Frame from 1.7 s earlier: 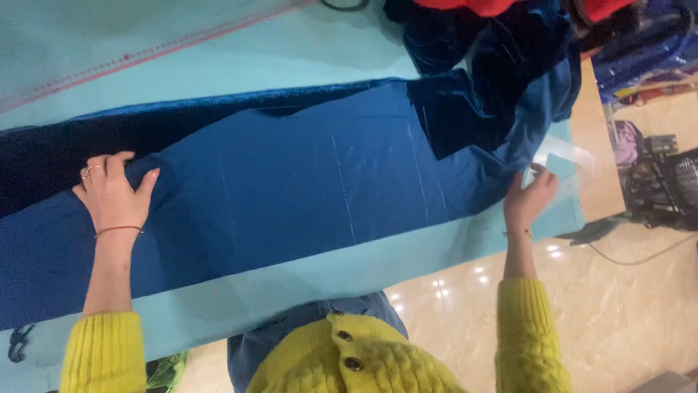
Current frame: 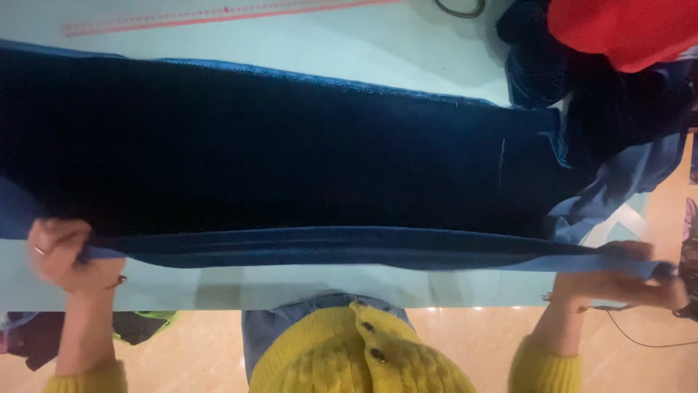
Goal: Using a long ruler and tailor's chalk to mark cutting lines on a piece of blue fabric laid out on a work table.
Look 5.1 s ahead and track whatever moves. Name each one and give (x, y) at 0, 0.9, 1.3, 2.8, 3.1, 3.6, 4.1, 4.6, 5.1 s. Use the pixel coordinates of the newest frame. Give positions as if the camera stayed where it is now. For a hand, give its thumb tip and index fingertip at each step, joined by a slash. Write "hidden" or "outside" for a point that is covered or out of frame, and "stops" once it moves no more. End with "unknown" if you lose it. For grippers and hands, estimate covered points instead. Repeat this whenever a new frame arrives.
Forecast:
blue velvet fabric: (327, 191) (347, 158) (351, 155) (353, 166) (348, 177) (350, 180) (347, 174) (348, 178) (344, 180)
left hand: (112, 251)/(95, 237) (198, 119)/(179, 86) (179, 205)/(162, 200) (161, 185)/(165, 177) (168, 216)/(168, 215) (173, 219)/(156, 216) (166, 218)/(147, 218) (163, 215)/(148, 207) (207, 175)/(200, 176)
right hand: (654, 252)/(655, 260) (504, 116)/(515, 106) (560, 234)/(564, 233) (559, 225)/(554, 215) (542, 243)/(552, 239) (534, 240)/(555, 224) (527, 236)/(544, 217) (529, 234)/(546, 219) (501, 126)/(505, 120)

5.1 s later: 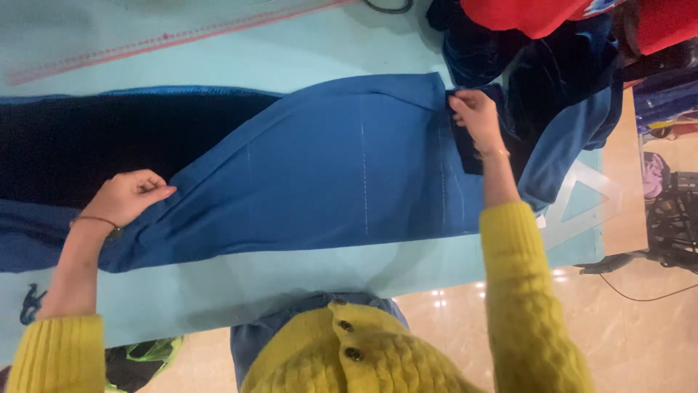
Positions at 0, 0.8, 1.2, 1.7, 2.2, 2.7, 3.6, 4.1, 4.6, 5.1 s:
blue velvet fabric: (311, 175) (325, 179) (313, 165) (312, 175) (303, 174) (302, 176) (302, 179) (301, 176) (307, 173) (301, 174)
left hand: (174, 191)/(167, 194) (135, 182)/(128, 181) (145, 172)/(135, 178) (157, 173)/(144, 167) (148, 169)/(145, 182) (160, 205)/(149, 203) (151, 198)/(151, 192) (141, 195)/(138, 186) (145, 193)/(125, 180) (163, 146)/(156, 145)
right hand: (451, 99)/(454, 94) (523, 55)/(529, 60) (453, 37)/(458, 44) (448, 97)/(458, 84) (309, 259)/(308, 248) (261, 255)/(261, 250) (264, 258)/(270, 255) (274, 255)/(277, 251) (282, 229)/(284, 222) (332, 103)/(326, 93)

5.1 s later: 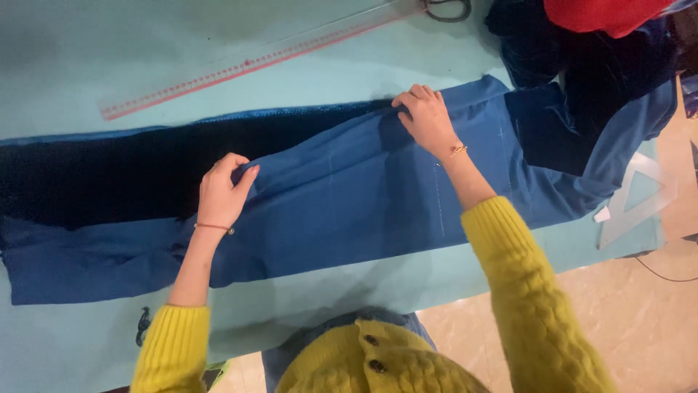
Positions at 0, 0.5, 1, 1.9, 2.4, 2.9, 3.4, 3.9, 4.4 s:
blue velvet fabric: (382, 186) (383, 181) (379, 168) (391, 183) (378, 181) (383, 174) (384, 172) (379, 175) (381, 178)
left hand: (256, 168)/(248, 168) (245, 156)/(238, 157) (314, 202)/(302, 176) (425, 247)/(418, 210) (518, 231)/(528, 197) (492, 178)/(487, 141) (470, 155)/(462, 119) (464, 153)/(455, 117) (353, 202)/(323, 179)
right hand: (403, 114)/(398, 105) (408, 100)/(412, 94) (402, 174)/(408, 154) (548, 217)/(563, 204) (551, 181)/(568, 176) (492, 88)/(499, 75) (498, 49)/(499, 42) (481, 64)/(488, 41) (480, 120)/(487, 93)

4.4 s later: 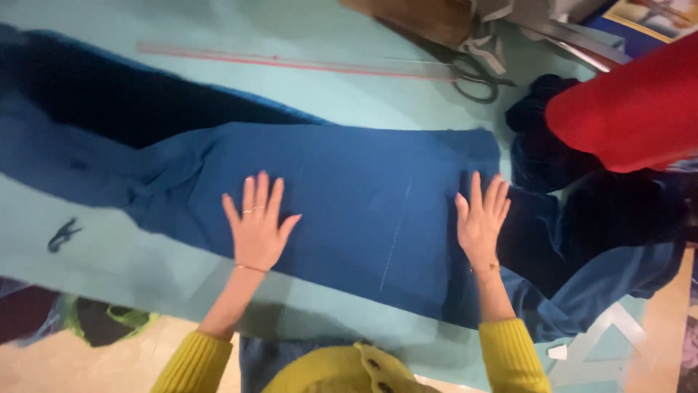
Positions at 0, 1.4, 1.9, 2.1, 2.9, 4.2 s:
blue velvet fabric: (338, 207) (339, 209) (345, 207) (345, 207) (353, 204) (352, 202)
left hand: (300, 216)/(281, 181) (348, 245)/(358, 206) (375, 276)/(387, 240) (420, 310)/(434, 273) (479, 313)/(501, 276) (477, 334)/(503, 305)
right hand: (457, 198)/(474, 176) (402, 287)/(429, 270) (444, 323)/(474, 314) (507, 305)/(536, 294) (520, 284)/(527, 290) (526, 317)/(547, 323)

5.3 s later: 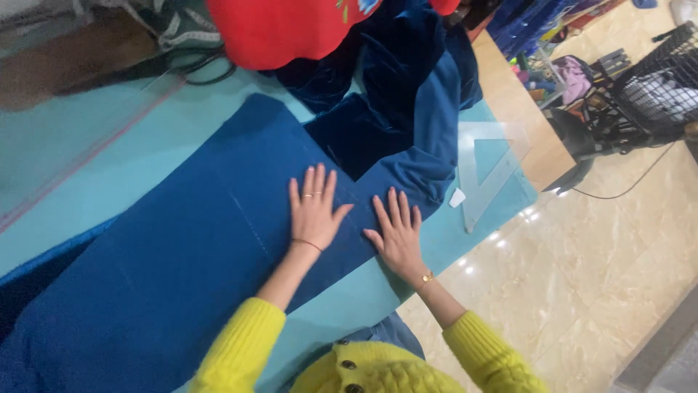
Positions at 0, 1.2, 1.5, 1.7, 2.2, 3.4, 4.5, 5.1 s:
blue velvet fabric: (185, 251) (199, 261) stops
translucent triangular set square: (486, 164) (486, 164) (486, 164) (486, 164) (486, 164) (486, 164) (484, 169) (491, 189)
white tailor's chalk: (457, 198) (467, 214) (446, 240) (394, 250) (324, 283) (344, 275) (493, 140) (502, 162)
left hand: (354, 206)/(337, 172) (358, 309)/(355, 272) (277, 300)/(246, 269) (251, 314)/(215, 289) (154, 357)/(104, 348) (275, 329)/(262, 295) (398, 297)/(402, 272) (398, 295)/(402, 277)
right hand: (364, 230)/(374, 197) (456, 208)/(461, 211) (446, 237)/(450, 240) (397, 247)/(402, 249) (326, 279)/(332, 282) (350, 273)/(355, 274) (487, 136)/(493, 139) (495, 161)/(504, 158)

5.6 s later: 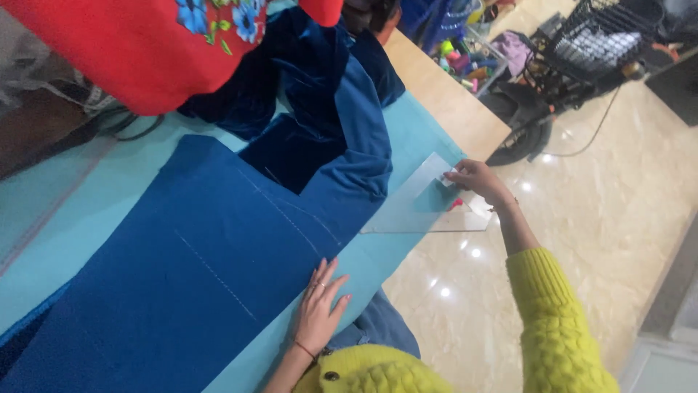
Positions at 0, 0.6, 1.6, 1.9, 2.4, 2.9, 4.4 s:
translucent triangular set square: (434, 200) (471, 221) (294, 242) (295, 236) stops
white tailor's chalk: (448, 178) hidden (328, 291) (343, 271) (345, 256) (354, 251) (370, 236)
left hand: (349, 295)/(351, 276) (341, 291)/(341, 271) (268, 255)/(256, 242) (276, 260)/(260, 246) (277, 275)/(260, 259) (285, 274)/(262, 257) (278, 265)/(261, 249)
right hand: (444, 175)/(453, 178) (503, 200)/(499, 220) (322, 286)/(330, 288) (339, 268)/(345, 268) (344, 249)/(348, 254) (355, 244)/(357, 251) (366, 233)/(372, 233)

